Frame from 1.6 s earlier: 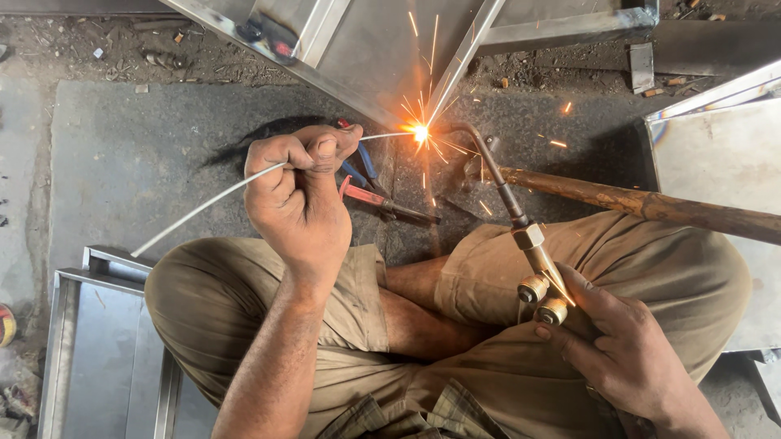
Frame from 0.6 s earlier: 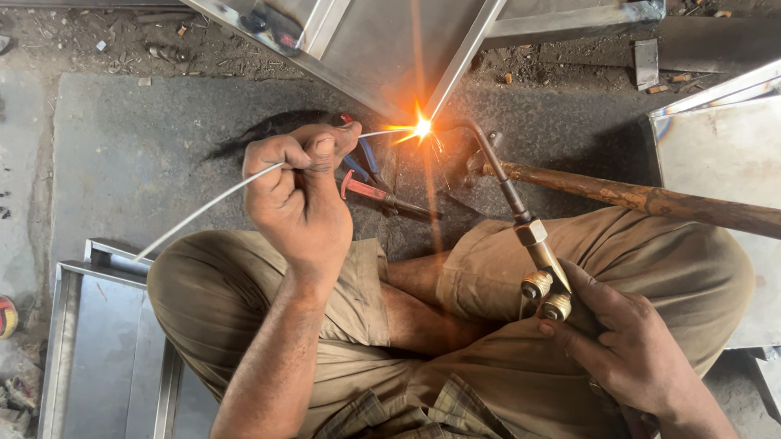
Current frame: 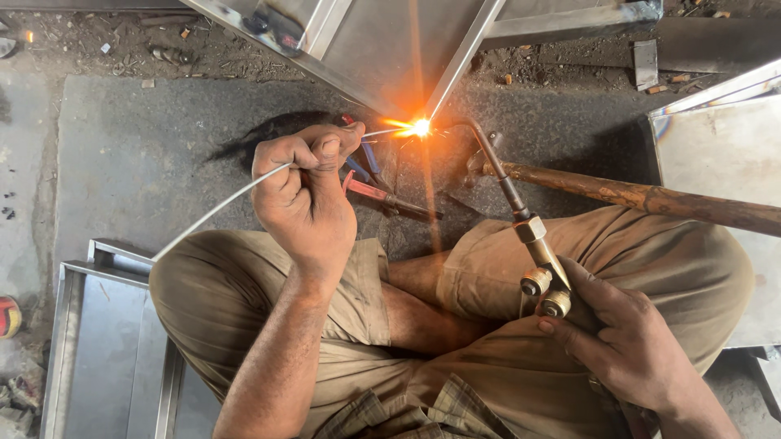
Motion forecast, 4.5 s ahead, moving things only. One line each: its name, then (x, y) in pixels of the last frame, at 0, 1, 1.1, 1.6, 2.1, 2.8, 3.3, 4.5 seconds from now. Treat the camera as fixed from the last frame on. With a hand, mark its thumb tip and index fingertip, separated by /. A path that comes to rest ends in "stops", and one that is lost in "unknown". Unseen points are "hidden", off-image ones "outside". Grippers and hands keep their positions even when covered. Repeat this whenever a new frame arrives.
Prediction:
brass gas welding torch: (531, 229) (527, 230) (528, 230) (528, 230) (526, 232) (571, 228) (543, 239) (524, 282)
thin metal filler rod: (281, 168) (280, 176) (283, 176) (284, 176) (285, 178) (253, 199) (363, 252) (379, 293)
left hand: (332, 141)/(313, 154) (332, 147)/(316, 160) (334, 147)/(318, 162) (335, 149)/(319, 163) (334, 150)/(319, 164) (310, 156)/(287, 160) (383, 217)/(394, 206) (383, 289)/(388, 281)
right hand: (548, 329)/(556, 258) (547, 330)/(553, 258) (546, 329)/(552, 257) (544, 328)/(546, 255) (543, 330)/(553, 262) (567, 327)/(581, 255) (560, 335)/(565, 266) (520, 360)/(546, 357)

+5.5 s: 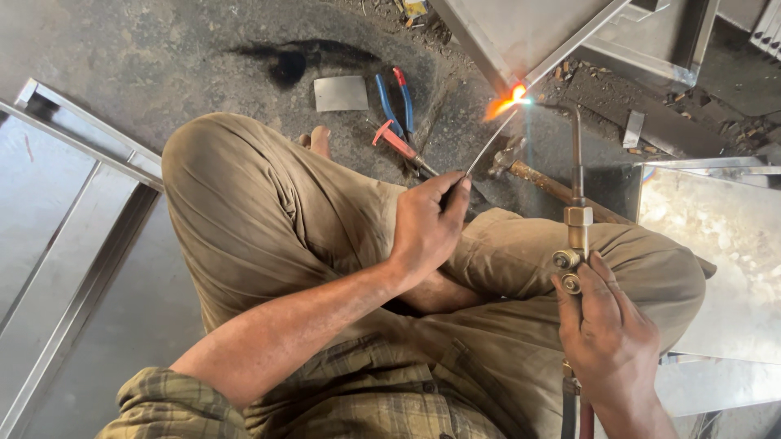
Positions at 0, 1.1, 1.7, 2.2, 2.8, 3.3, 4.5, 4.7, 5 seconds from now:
brass gas welding torch: (578, 216) (569, 213) (567, 214) (566, 213) (568, 214) (568, 214) (562, 213) (563, 213) (565, 225)
thin metal filler rod: (449, 199) (453, 188) (453, 184) stops
right hand: (559, 282)/(582, 268) (550, 279)/(576, 266) (548, 281)/(572, 265) (547, 279)/(571, 264) (547, 280)/(572, 264) (548, 278)/(572, 263) (543, 276)/(565, 261) (543, 277)/(566, 261) (547, 286)/(570, 274)

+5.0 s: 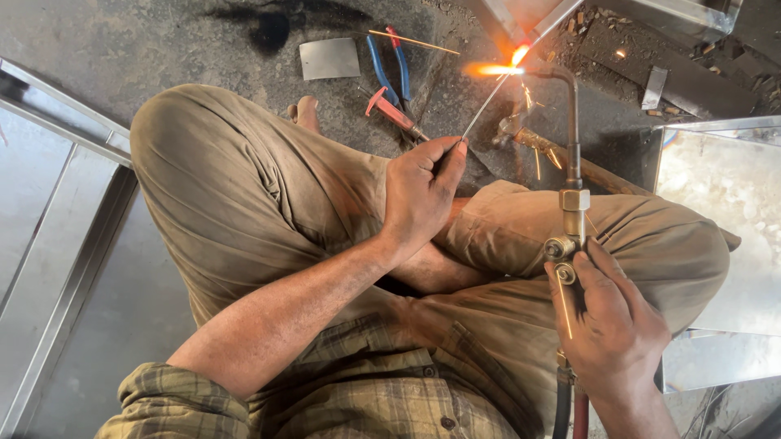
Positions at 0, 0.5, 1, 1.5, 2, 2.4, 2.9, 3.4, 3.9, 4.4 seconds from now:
right hand: (554, 268)/(580, 254) (552, 258)/(580, 247) (554, 256)/(580, 245) (552, 256)/(579, 244) (553, 256)/(578, 246) (552, 257)/(577, 245) (551, 254)/(578, 242) stops

